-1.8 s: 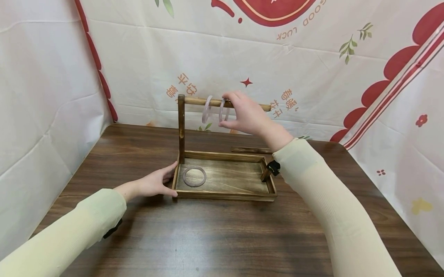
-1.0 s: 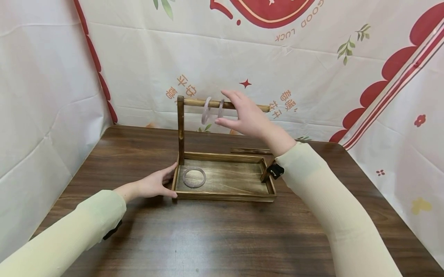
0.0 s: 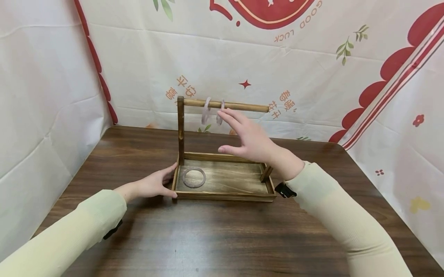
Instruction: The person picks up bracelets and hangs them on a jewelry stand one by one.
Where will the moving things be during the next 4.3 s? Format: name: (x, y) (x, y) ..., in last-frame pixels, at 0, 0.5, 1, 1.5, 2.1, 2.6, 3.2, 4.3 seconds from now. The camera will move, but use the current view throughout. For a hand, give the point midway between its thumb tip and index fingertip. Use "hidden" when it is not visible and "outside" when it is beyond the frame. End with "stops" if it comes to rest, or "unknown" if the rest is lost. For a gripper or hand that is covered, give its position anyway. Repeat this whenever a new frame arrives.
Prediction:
right hand: (224, 130) (217, 147) (207, 155) (202, 160) (198, 168) (195, 172) (195, 174) (195, 176)

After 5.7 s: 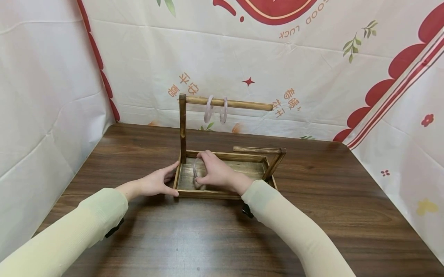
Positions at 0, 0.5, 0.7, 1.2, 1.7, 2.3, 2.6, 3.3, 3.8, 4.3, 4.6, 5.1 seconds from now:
pale pink translucent bangle: (196, 174) (198, 172) (197, 171) (194, 169) (195, 163) (201, 155) (209, 152) (225, 143) (235, 138) (246, 135) (253, 133) (265, 131)
right hand: (203, 168) (205, 167) (204, 167) (201, 167) (201, 163) (206, 155) (213, 152) (229, 141) (239, 135) (251, 132) (258, 128) (270, 127)

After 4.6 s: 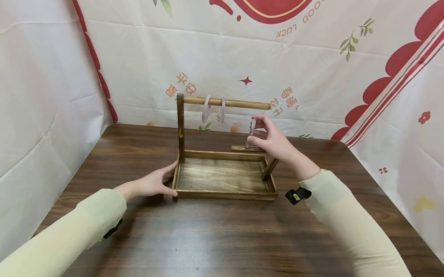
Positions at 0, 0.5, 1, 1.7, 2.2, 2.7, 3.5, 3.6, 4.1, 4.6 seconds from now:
pale pink translucent bangle: (250, 132) (263, 130) (270, 124) (269, 114) (265, 110) (260, 107) (253, 106) (252, 106) (246, 105) (241, 107)
right hand: (256, 128) (268, 126) (277, 120) (275, 110) (271, 106) (266, 104) (258, 103) (257, 103) (251, 103) (245, 105)

